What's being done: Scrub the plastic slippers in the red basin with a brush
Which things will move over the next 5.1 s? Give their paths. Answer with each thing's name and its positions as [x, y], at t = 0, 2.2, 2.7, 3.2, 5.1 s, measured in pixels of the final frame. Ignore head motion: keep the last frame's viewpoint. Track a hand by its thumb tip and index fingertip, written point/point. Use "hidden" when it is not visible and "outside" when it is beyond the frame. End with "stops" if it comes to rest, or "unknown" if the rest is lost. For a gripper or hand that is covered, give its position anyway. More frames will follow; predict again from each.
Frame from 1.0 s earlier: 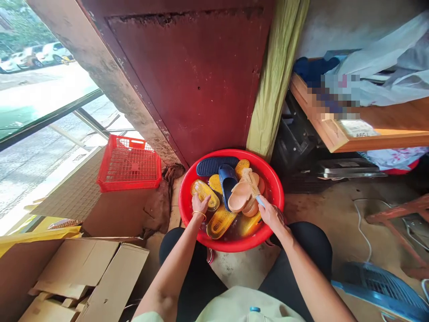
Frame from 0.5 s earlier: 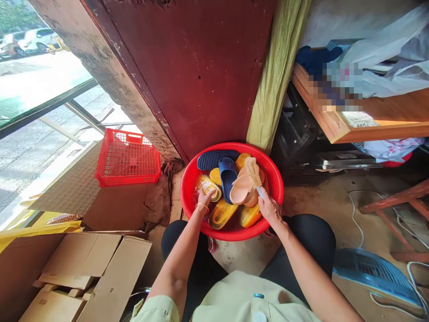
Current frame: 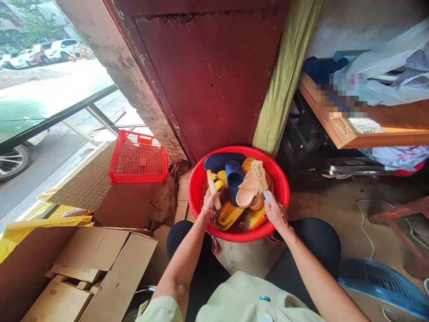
scrub brush with blue handle: [261, 182] [225, 205] [232, 212] [240, 219] [260, 181]
left hand: [220, 193]/[216, 187] [209, 187]/[218, 187] unknown
right hand: [268, 201]/[268, 190] [234, 223]/[228, 210] unknown

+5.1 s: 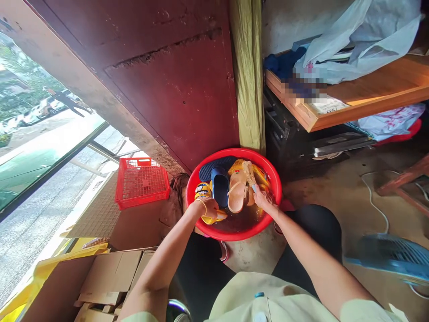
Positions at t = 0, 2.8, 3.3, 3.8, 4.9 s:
scrub brush with blue handle: [251, 177] hidden [249, 166] [248, 170] [246, 179]

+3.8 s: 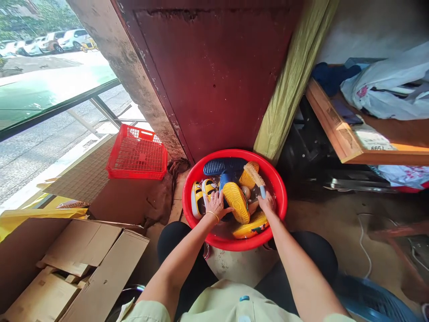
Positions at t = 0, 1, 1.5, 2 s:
scrub brush with blue handle: [256, 178] [251, 188] [253, 185] [259, 179]
right hand: [260, 197]/[261, 191] [259, 205]/[258, 196] [256, 206]/[259, 194] [261, 201]/[263, 193]

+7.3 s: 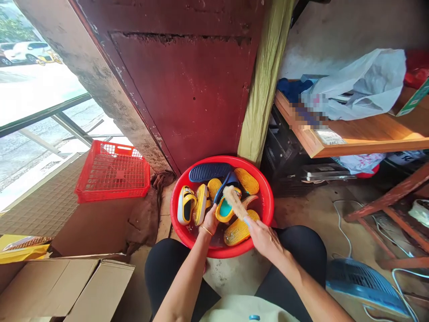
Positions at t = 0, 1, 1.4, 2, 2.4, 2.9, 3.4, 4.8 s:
scrub brush with blue handle: [238, 207] [235, 216] [260, 213] [265, 194] [265, 193] [265, 193] [261, 194] [224, 196]
yellow child's slipper with blue insole: [201, 204] [201, 204] [201, 204] [201, 204] [201, 204] [201, 204] [202, 197] [219, 208]
yellow child's slipper with teal insole: [227, 206] [229, 207] [232, 214] [249, 186] stops
beige plastic slipper: hidden [205, 223] [205, 223] [210, 219] [215, 209] [219, 207] [214, 216] hidden
left hand: [219, 205]/[224, 206] [230, 212]/[228, 209] [227, 215]/[226, 213] [239, 210]/[237, 199] [219, 221]/[218, 203] [220, 221]/[217, 205] [203, 210]/[197, 204] [215, 206]/[218, 205]
right hand: [253, 230]/[247, 219] [248, 236]/[242, 233] [283, 235]/[271, 225] [272, 211]/[270, 204] [270, 210]/[267, 203] [271, 215]/[268, 205] [270, 216]/[265, 206] [236, 219]/[231, 206]

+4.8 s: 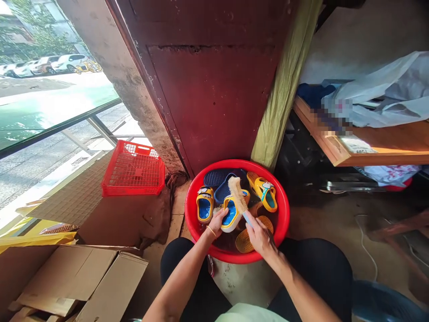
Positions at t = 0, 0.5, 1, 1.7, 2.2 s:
scrub brush with blue handle: [239, 199] [237, 217] [241, 223] [253, 231] [243, 194]
yellow child's slipper with blue insole: [234, 211] [229, 204] [229, 203] [234, 200] [238, 211]
left hand: [229, 209]/[232, 208] [222, 203]/[227, 205] [225, 206]/[225, 203] [232, 212]/[227, 201] [235, 219]/[233, 205]
right hand: [251, 224]/[246, 210] [250, 246]/[243, 229] [256, 249]/[248, 234] [272, 258]/[259, 245] [252, 218]/[247, 207]

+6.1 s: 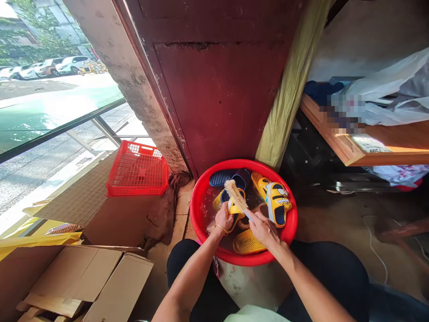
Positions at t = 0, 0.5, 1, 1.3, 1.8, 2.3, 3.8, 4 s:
scrub brush with blue handle: [238, 199] [247, 231] [241, 231] [240, 218] [239, 219] [240, 233] [255, 222] [266, 221]
yellow child's slipper with blue insole: [233, 210] [230, 207] [231, 205] [233, 205] [232, 207] [232, 203] [232, 202] [231, 199]
left hand: [232, 214]/[231, 204] [232, 205]/[227, 201] [232, 204]/[230, 200] [234, 205]/[232, 201] [231, 202]/[231, 200] [235, 205]/[231, 197] [227, 208]/[225, 201] [227, 206]/[224, 199]
right hand: [252, 222]/[245, 210] [263, 257]/[254, 242] [253, 254]/[246, 242] [245, 228]/[239, 219] [244, 231]/[238, 223] [252, 258]/[243, 244] [272, 245]/[261, 231] [278, 245]/[270, 230]

